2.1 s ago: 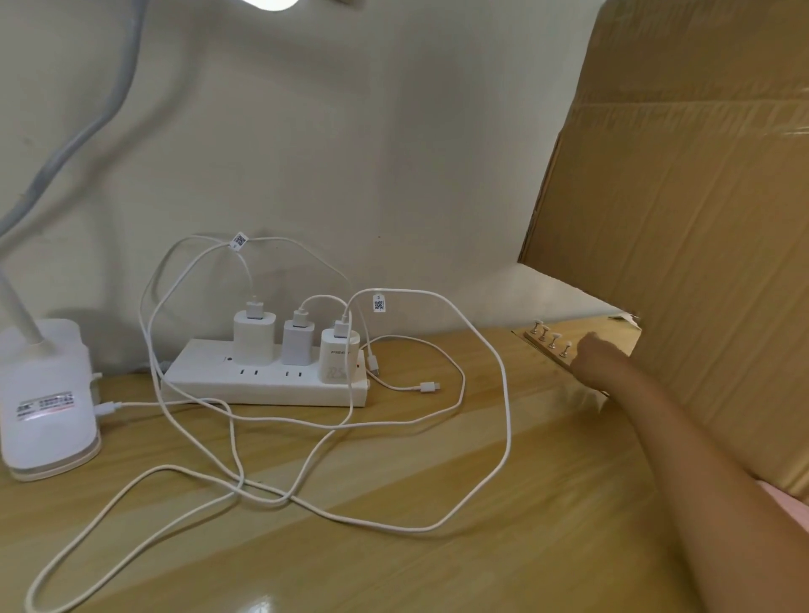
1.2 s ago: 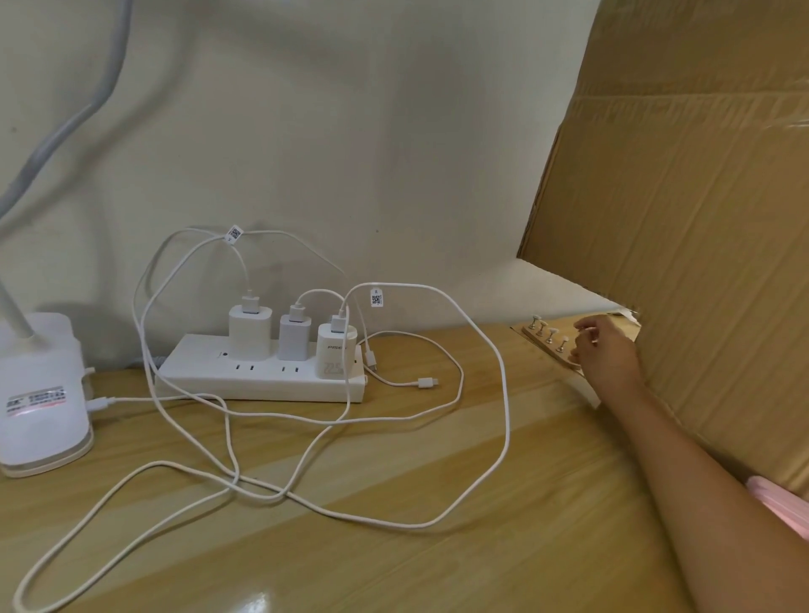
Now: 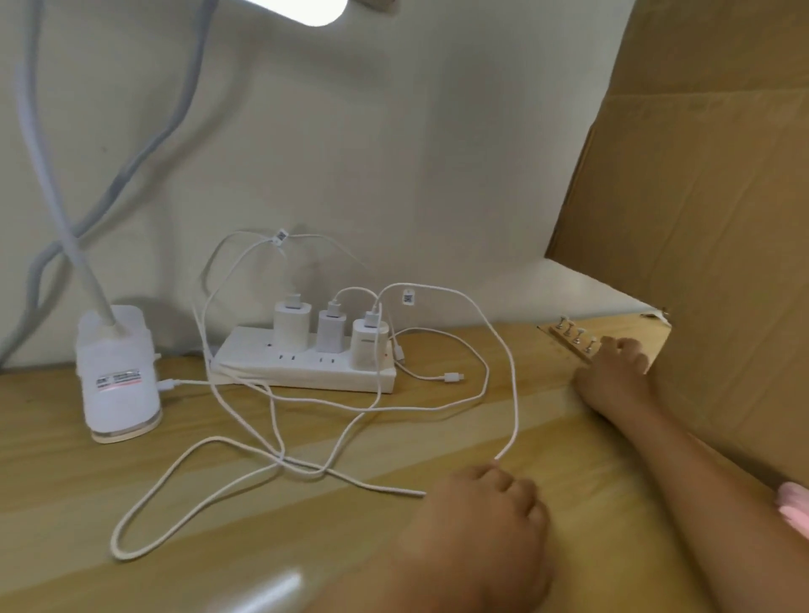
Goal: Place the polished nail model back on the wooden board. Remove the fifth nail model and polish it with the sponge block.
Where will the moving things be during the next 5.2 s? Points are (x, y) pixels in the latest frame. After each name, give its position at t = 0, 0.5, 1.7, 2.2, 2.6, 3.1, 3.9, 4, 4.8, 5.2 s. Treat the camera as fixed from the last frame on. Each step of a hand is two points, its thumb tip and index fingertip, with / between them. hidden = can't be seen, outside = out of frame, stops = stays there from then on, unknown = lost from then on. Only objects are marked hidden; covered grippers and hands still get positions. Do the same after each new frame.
left hand: (560, 557)/(558, 512) outside/(519, 560) (551, 530)/(557, 491) outside outside outside unknown
right hand: (585, 367)/(605, 343) (575, 364)/(586, 361) (570, 326)/(565, 307) outside/(243, 513) unknown

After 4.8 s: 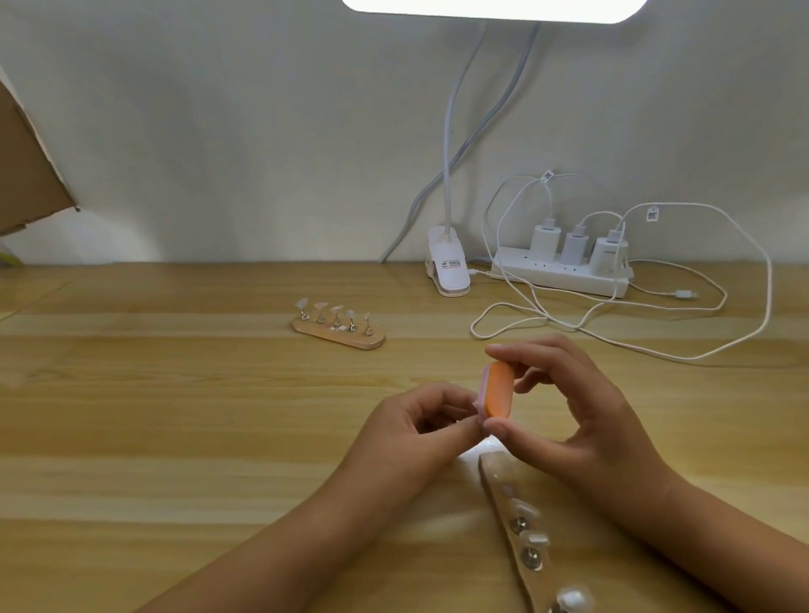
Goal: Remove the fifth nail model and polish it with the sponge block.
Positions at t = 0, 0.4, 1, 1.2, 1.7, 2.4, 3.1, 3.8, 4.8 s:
orange and pink sponge block: (496, 391) (498, 399) (492, 415) (490, 422) (498, 386) (488, 396) (495, 406) (488, 400) (497, 381)
left hand: (497, 424)/(498, 418) (494, 417)/(500, 421) (497, 423)/(499, 435) (493, 427)/(499, 439) (491, 420)/(494, 430) (486, 421)/(479, 429) (489, 419)/(485, 430) (492, 423)/(483, 429) (480, 412)/(475, 417)
right hand: (489, 420)/(487, 351) (494, 426)/(484, 370) (486, 431)/(482, 384) (483, 436)/(478, 385) (479, 405)/(490, 378) (495, 412)/(493, 393) (489, 412)/(492, 393) (491, 406)/(487, 391) (504, 392)/(497, 383)

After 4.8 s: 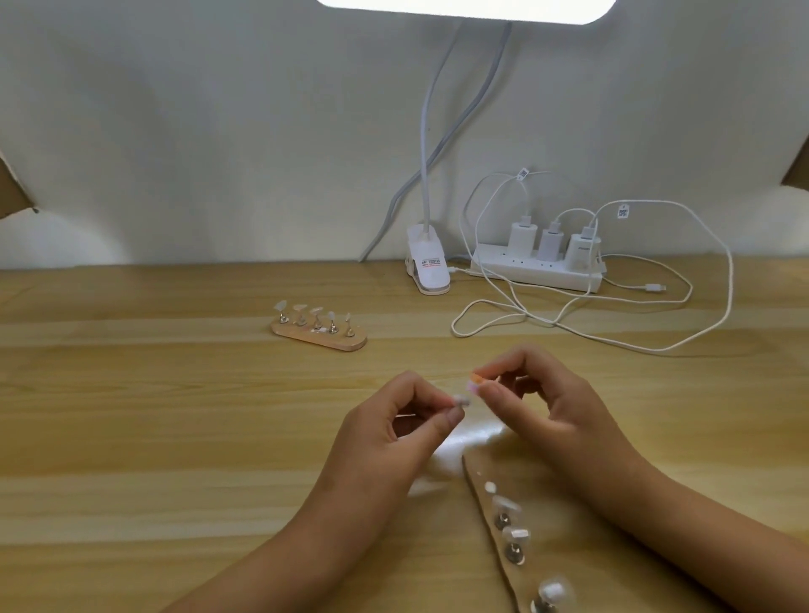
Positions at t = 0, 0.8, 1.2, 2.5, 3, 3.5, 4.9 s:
orange and pink sponge block: (478, 382) (486, 370) (485, 373) (467, 390) (473, 370) (485, 360) (479, 399)
nail model on a small metal stand: (460, 402) (455, 397) (457, 397) (448, 396) (450, 396) (443, 386) (455, 397)
left hand: (463, 413)/(458, 418) (460, 408)/(454, 415) (462, 410)/(456, 415) (458, 402)/(456, 410) (457, 406)/(455, 410) (448, 391)/(459, 383) (457, 411)/(458, 409)
right hand: (485, 393)/(478, 384) (486, 390)/(478, 375) (473, 393)/(483, 367) (468, 408)/(461, 364) (479, 395)/(468, 359) (489, 389)/(478, 341) (490, 406)/(472, 382)

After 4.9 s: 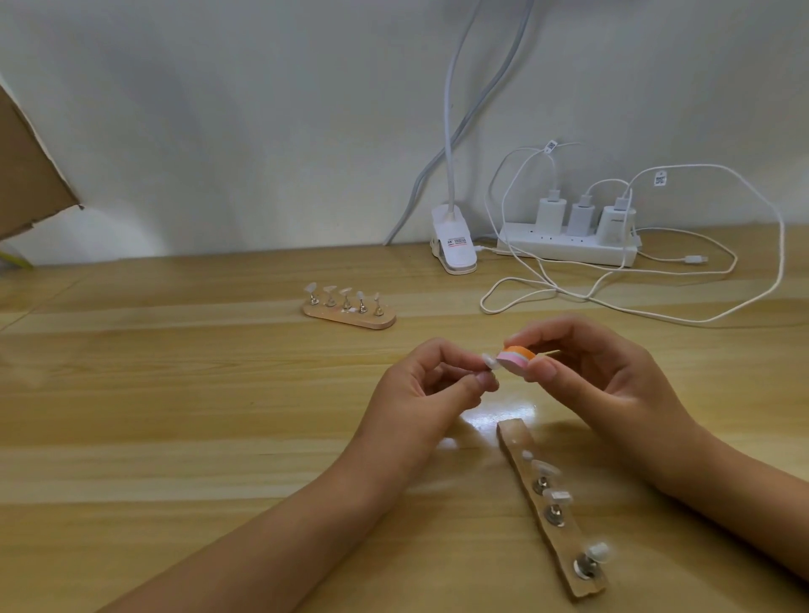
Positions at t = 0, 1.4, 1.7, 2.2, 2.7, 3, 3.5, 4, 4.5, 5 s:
orange and pink sponge block: (516, 360) (503, 366) (513, 363) (504, 365) (519, 359) (507, 364) (523, 350) (542, 336) (530, 363) (517, 359)
left hand: (491, 378)/(492, 375) (496, 388)/(497, 389) (496, 389)/(497, 391) (495, 387)/(497, 385) (494, 386)/(496, 386) (493, 385)/(494, 385) (492, 382)/(494, 381) (496, 381)/(496, 373) (479, 364)/(487, 365) (479, 364)/(487, 366)
right hand: (529, 364)/(508, 345) (511, 366)/(500, 364) (513, 359)/(503, 360) (510, 357)/(494, 354) (523, 352)/(499, 342) (515, 350)/(493, 350) (542, 338)/(511, 345) (549, 323)/(542, 327) (532, 377)/(496, 318) (506, 388)/(499, 337)

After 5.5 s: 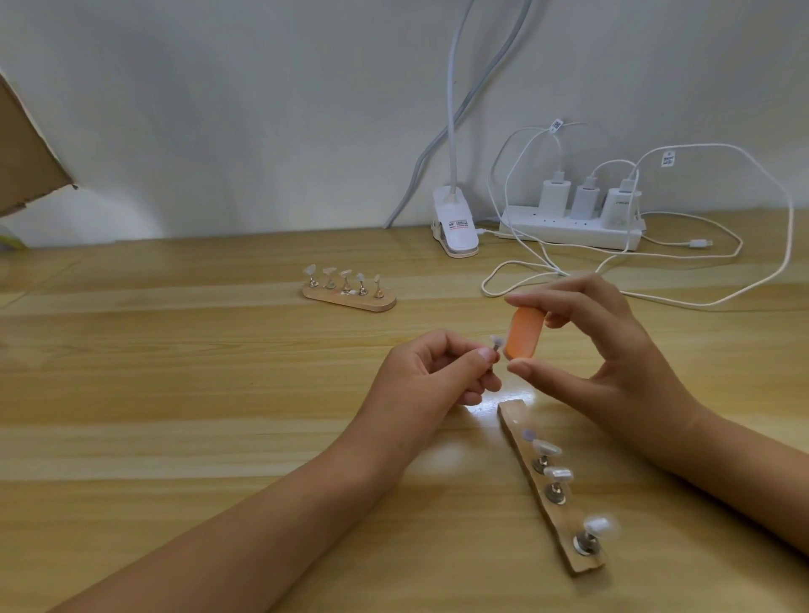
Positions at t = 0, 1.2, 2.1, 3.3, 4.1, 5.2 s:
orange and pink sponge block: (523, 332) (518, 334) (508, 353) (517, 329) (512, 328) (506, 323)
nail model on a small metal stand: (494, 348) (495, 360) (460, 324) (499, 358) (496, 352) (497, 362)
left hand: (490, 351)/(495, 361) (491, 355)/(498, 363) (459, 328)/(470, 331) (495, 361)/(500, 367) (499, 354)/(498, 362) (500, 366)/(495, 371)
right hand: (514, 364)/(511, 294) (519, 352)/(529, 306) (522, 345)/(511, 317) (510, 357)/(506, 296) (512, 358)/(501, 299) (526, 345)/(509, 289)

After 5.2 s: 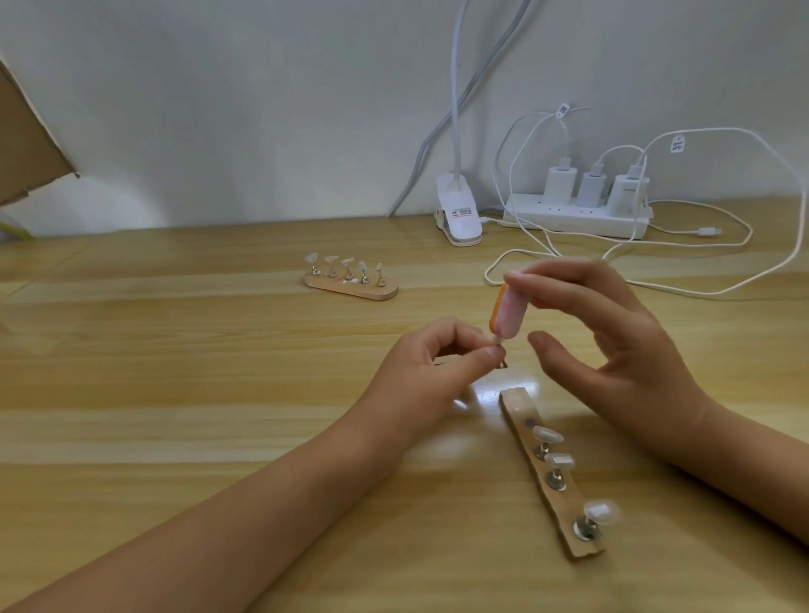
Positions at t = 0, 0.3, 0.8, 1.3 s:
orange and pink sponge block: (508, 310) (501, 332) hidden hidden
right hand: (529, 332)/(512, 276) (518, 345)/(496, 302) unknown

